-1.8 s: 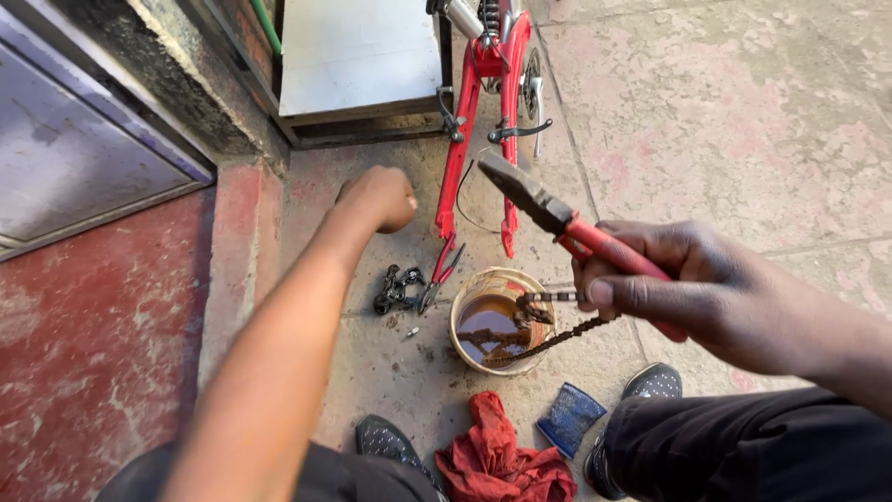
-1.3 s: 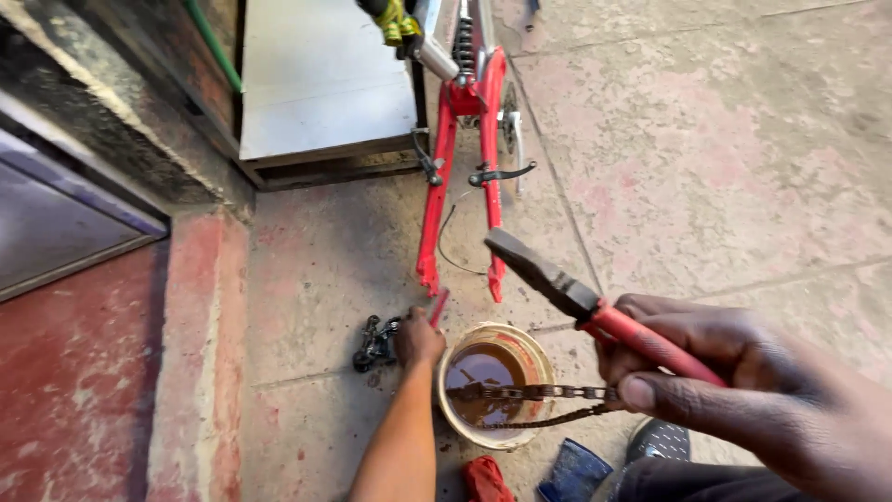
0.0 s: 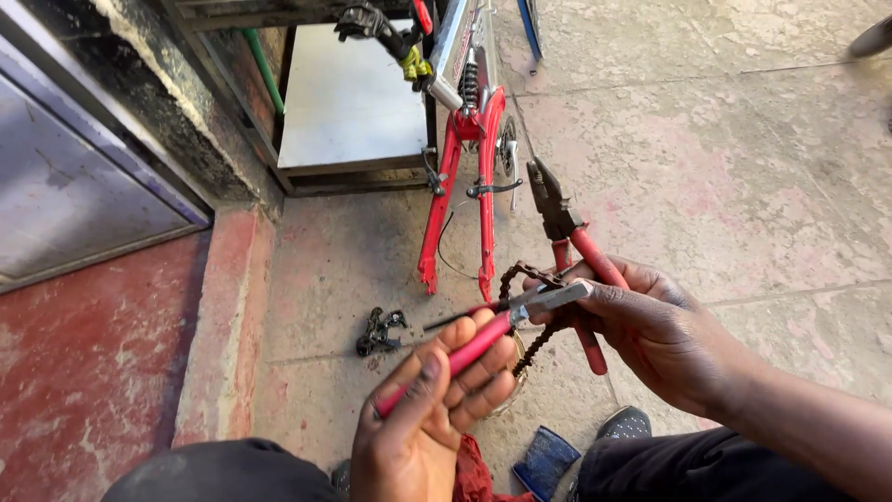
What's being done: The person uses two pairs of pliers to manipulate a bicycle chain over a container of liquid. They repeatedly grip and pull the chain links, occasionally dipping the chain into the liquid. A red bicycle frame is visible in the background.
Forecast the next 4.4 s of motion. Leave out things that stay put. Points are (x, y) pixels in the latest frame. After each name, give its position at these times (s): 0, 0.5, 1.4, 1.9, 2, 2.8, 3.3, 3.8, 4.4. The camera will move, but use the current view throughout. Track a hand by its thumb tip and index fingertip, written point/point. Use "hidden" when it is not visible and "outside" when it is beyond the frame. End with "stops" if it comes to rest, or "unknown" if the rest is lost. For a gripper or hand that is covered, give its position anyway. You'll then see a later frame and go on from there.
dark-jawed pliers with red handles: (571, 244) (558, 248) (534, 283) (544, 274) (545, 274) (553, 269) (555, 269) (621, 320) (566, 452)
silver-jawed pliers with pinkish-red handles: (495, 328) (516, 369) (513, 411) (518, 417) (518, 417) (514, 410) (514, 409) (475, 424) (499, 444)
rusty bicycle chain: (527, 286) (502, 305) (488, 335) (492, 330) (493, 329) (500, 326) (500, 328) (500, 349) (500, 357)
left hand: (431, 364)/(468, 326) (496, 394)/(525, 402) (498, 438)/(517, 461) (508, 445)/(530, 448) (509, 444)/(530, 446) (502, 441)/(522, 447) (504, 436)/(518, 449) (508, 451)/(483, 459) (514, 467)/(504, 432)
right hand: (588, 286)/(556, 269) (563, 302)/(533, 291) (540, 338)/(524, 333) (550, 331)/(536, 326) (550, 331)/(537, 326) (560, 326)/(547, 325) (563, 326)/(546, 317) (603, 385)/(582, 349) outside/(541, 477)

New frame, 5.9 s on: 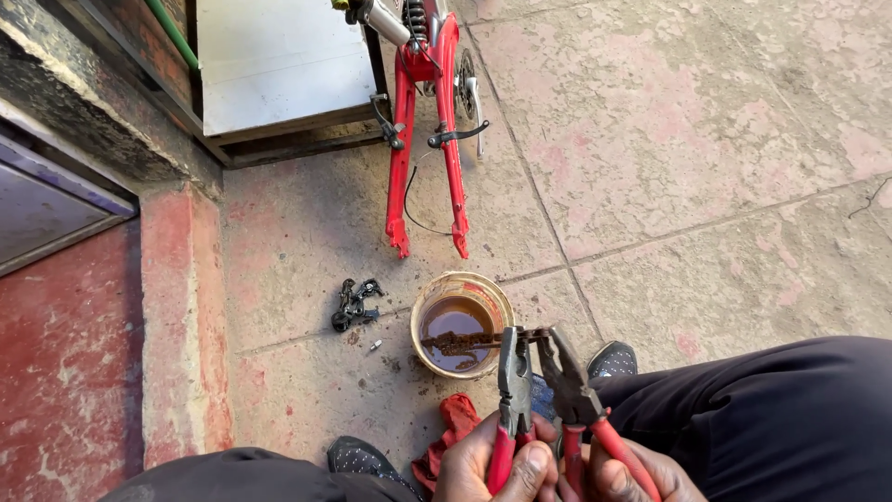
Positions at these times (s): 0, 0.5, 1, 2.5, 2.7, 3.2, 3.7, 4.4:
dark-jawed pliers with red handles: (585, 418) (583, 403) (574, 407) (565, 404) (565, 404) (582, 413) (562, 398) (541, 384)
silver-jawed pliers with pinkish-red handles: (511, 425) (508, 411) (510, 412) (498, 412) (501, 415) (506, 426) (513, 407) (489, 395)
rusty bicycle chain: (485, 339) (486, 329) (485, 331) (484, 325) (485, 327) (486, 337) (477, 330) (456, 337)
left hand: (536, 451)/(545, 437) (534, 438)/(531, 428) (531, 439)/(524, 417) (516, 432)/(517, 426) (515, 433)/(519, 429) (517, 451)/(534, 454) (527, 437)/(507, 423) (500, 440)/(486, 422)
right hand: (610, 472)/(577, 465) (572, 457)/(567, 433) (570, 457)/(562, 439) (557, 453)/(555, 426) (557, 450)/(562, 431) (568, 491)/(553, 449) (559, 451)/(552, 446) (554, 452)/(555, 435)

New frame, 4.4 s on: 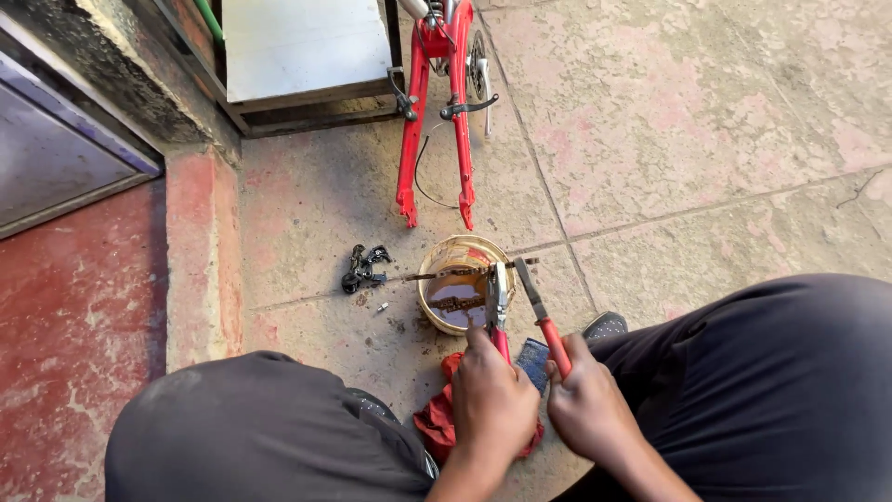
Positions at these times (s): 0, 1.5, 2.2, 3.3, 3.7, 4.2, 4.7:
dark-jawed pliers with red handles: (545, 321) (547, 295) (534, 312) (520, 324) (538, 324) (519, 306) (520, 309)
silver-jawed pliers with pinkish-red handles: (499, 328) (507, 300) (502, 304) (483, 326) (496, 322) stops
rusty bicycle chain: (468, 279) (502, 263) (479, 265) (471, 274) (480, 272) (471, 269) (466, 283)
left hand: (508, 366)/(496, 351) (532, 331)/(532, 322) (519, 342)/(500, 290) (503, 351)/(492, 326) (514, 335)/(521, 337) (502, 343)/(482, 332) (503, 352)/(492, 342)
right hand: (556, 379)/(557, 365) (564, 348)/(557, 346) (540, 354)/(537, 336) (521, 369)/(532, 348) (535, 370)/(529, 349) (516, 352)/(540, 334) (532, 362)/(541, 347)

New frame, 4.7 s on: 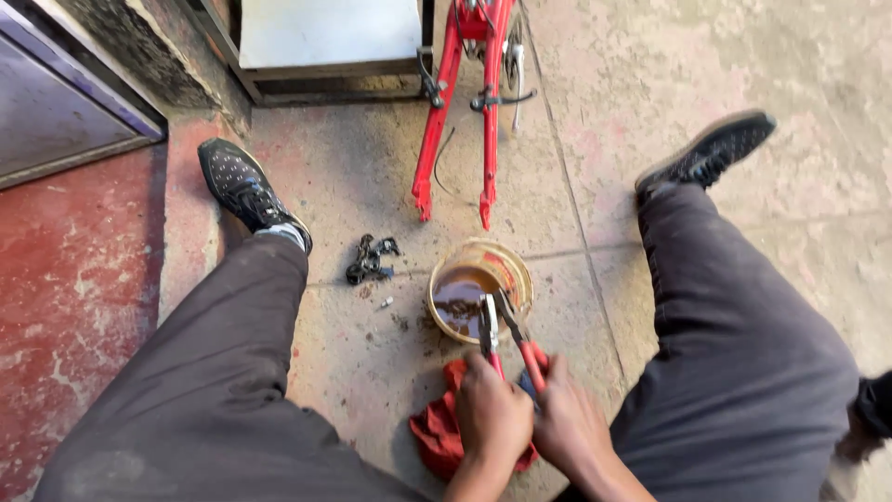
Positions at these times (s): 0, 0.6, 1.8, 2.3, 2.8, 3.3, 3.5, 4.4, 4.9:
dark-jawed pliers with red handles: (523, 342) (508, 341) (518, 353) (519, 336) (547, 350) (536, 352) (540, 345) (545, 358) (492, 287)
silver-jawed pliers with pinkish-red handles: (492, 350) (475, 349) (480, 359) (483, 347) (504, 367) (491, 364) (501, 358) (499, 367) (477, 370)
left hand: (499, 388)/(488, 375) (495, 392)/(476, 378) (493, 389)/(478, 374) (495, 388)/(481, 375) (524, 423)/(518, 384) (514, 403)/(515, 375) (521, 398)/(524, 362) (521, 409)/(526, 391) (504, 402)/(501, 370)
right hand: (528, 402)/(540, 386) (515, 402)/(546, 382) (528, 401)/(543, 380) (536, 397)/(551, 372) (559, 411)/(533, 389) (543, 399)/(533, 366) (545, 399)/(530, 371) (550, 412)/(542, 398) (522, 309)/(496, 296)

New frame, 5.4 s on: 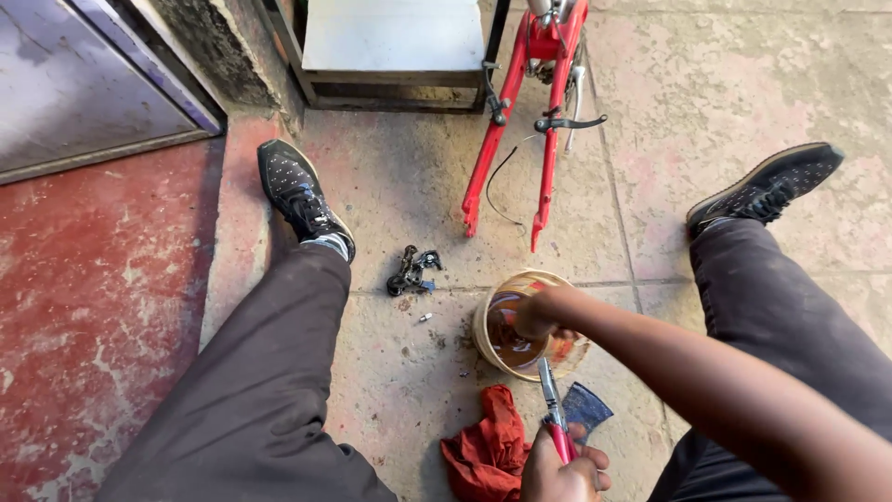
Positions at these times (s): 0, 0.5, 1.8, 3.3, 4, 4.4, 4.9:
dark-jawed pliers with red handles: (510, 319) (527, 366) hidden hidden hidden hidden hidden
silver-jawed pliers with pinkish-red handles: (556, 423) (573, 433) (519, 318) (527, 306) (532, 289) (530, 296) (532, 305)
small stained plastic bucket: (531, 323) (531, 323) (572, 336) (565, 336) (567, 309) (565, 321) (576, 335)
left hand: (578, 474)/(579, 434) (591, 492)/(594, 455) (531, 344)/(521, 315) (531, 333)/(521, 307) (538, 323)/(523, 290) (540, 330)/(522, 295) (546, 339)/(530, 313)
right hand: (537, 328)/(536, 336) (543, 375)/(564, 379) (573, 354)/(581, 348) (572, 345)/(573, 351) (573, 337)/(572, 341) (571, 344)/(571, 350) (575, 353)/(576, 360)

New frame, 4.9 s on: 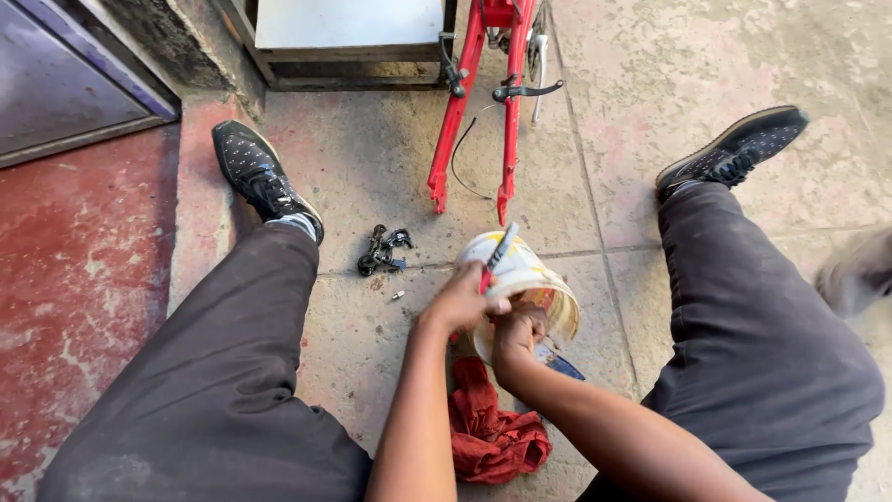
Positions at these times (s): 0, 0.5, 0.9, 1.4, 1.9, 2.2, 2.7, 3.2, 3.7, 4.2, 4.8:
dark-jawed pliers with red handles: hidden hidden (498, 329) (536, 306) (565, 293) (549, 303) (538, 312) (526, 328) stops
silver-jawed pliers with pinkish-red handles: (488, 272) (483, 268) (478, 270) (430, 242) (432, 248) (490, 323) (495, 329) (493, 325) (494, 314) (491, 317) (492, 326)
rusty bicycle chain: hidden hidden hidden (473, 292) (518, 288) (518, 273) (502, 285) (482, 297) (482, 300) (480, 298) (476, 307)
small stained plastic bucket: (519, 293) (523, 304) (517, 296) (476, 291) (503, 280) stops
left hand: (501, 304)/(486, 281) (498, 297)/(486, 270) (495, 293)/(480, 276) (437, 260)/(427, 254) (448, 254)/(443, 264) (507, 333)/(505, 326) (499, 351)/(482, 326) (503, 340)/(496, 357) (504, 350)/(500, 344) (503, 354)/(484, 324) (502, 361)/(495, 341)
right hand: (535, 319)/(536, 326) (534, 327)/(531, 336) (515, 341)/(532, 342) (545, 354)/(544, 351) (557, 329)/(539, 337) (546, 338)/(523, 345) (542, 349)/(518, 361) (520, 392)/(504, 365) (527, 395)/(518, 384) (535, 392)/(526, 379) (543, 385)/(545, 376)

